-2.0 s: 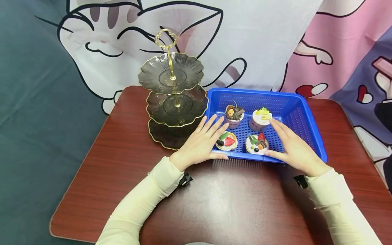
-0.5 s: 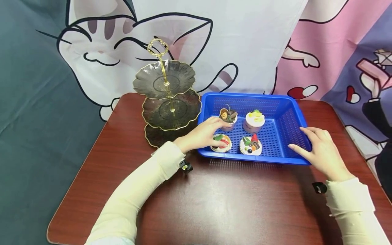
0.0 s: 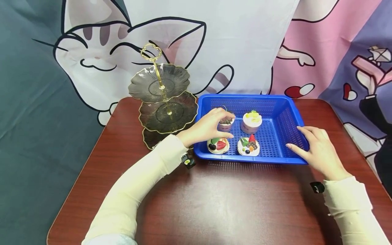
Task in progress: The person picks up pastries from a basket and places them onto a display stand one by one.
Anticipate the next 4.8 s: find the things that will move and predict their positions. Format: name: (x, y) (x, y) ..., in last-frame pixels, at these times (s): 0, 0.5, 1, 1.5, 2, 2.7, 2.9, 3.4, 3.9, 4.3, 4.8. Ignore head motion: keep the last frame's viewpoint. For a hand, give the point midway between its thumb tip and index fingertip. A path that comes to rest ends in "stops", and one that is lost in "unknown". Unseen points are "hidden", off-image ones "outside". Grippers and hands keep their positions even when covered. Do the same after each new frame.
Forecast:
cup cake with white cream and yellow fruit: (251, 122) (251, 122) (251, 122) (251, 122) (253, 122) (252, 123) (252, 123) (252, 120) (254, 119) (255, 116) (257, 116)
left hand: (234, 128) (253, 111) (259, 110) (254, 118) (254, 120) (253, 121) (252, 121) (253, 118) (254, 117) (255, 114) (257, 115)
right hand: (295, 137) (294, 137) (295, 138) (295, 139) (295, 139) (295, 146) (295, 149) stops

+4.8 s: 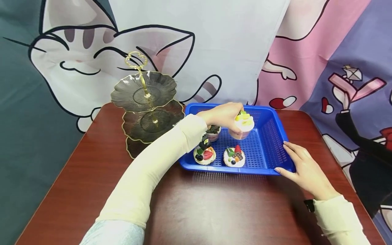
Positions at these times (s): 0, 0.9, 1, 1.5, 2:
cup cake with white cream and yellow fruit: (243, 125) (230, 134) (229, 134) (217, 128) (184, 104)
left hand: (243, 124) (229, 131) (227, 131) (215, 124) (180, 98)

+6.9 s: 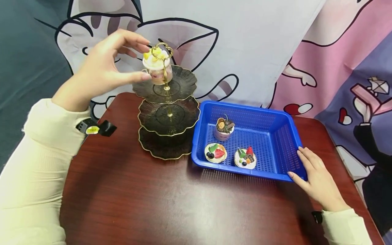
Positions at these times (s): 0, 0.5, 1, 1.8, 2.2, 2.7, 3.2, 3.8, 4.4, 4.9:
left hand: (147, 61) (218, 137) (235, 132) (236, 121) (236, 123) (228, 126) (226, 128) (227, 129) (229, 128) (231, 128)

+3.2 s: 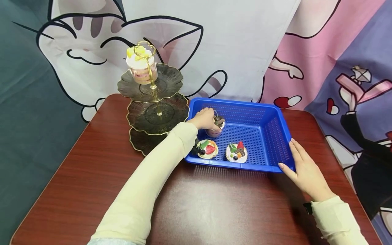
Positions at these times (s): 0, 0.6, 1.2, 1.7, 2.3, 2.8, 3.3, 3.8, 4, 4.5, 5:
cup cake with chocolate and walnut topping: (216, 126) (216, 127) (219, 126) (220, 126) (222, 126) (224, 125) (227, 129) (223, 133) (219, 132) (206, 130) (184, 111)
left hand: (217, 124) (217, 125) (219, 124) (221, 124) (223, 123) (225, 123) (228, 128) (223, 130) (220, 131) (207, 128) (184, 109)

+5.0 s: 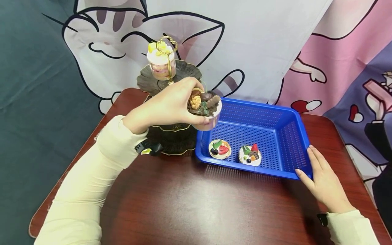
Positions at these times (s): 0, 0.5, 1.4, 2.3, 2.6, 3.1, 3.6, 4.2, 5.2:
cup cake with chocolate and walnut topping: (205, 110) (186, 89) (166, 74) (166, 74) (165, 75) stops
left hand: (204, 107) (185, 85) (163, 66) (166, 69) (164, 70) (159, 69) (156, 67) (192, 93) (224, 133)

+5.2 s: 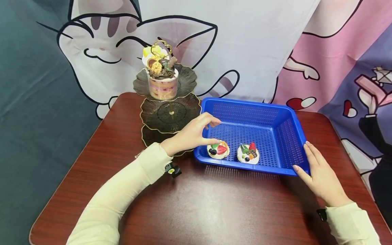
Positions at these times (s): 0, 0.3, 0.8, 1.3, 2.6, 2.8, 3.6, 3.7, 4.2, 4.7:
white cream tart with mixed berries: (248, 154) (248, 154) (248, 154) (248, 154) (249, 153) (250, 153) (251, 153) (252, 152) (254, 147) (252, 143)
left hand: (220, 133) (231, 137) (245, 134) (255, 130) (248, 155) (248, 156) (250, 155) (250, 155) (252, 151) (250, 147)

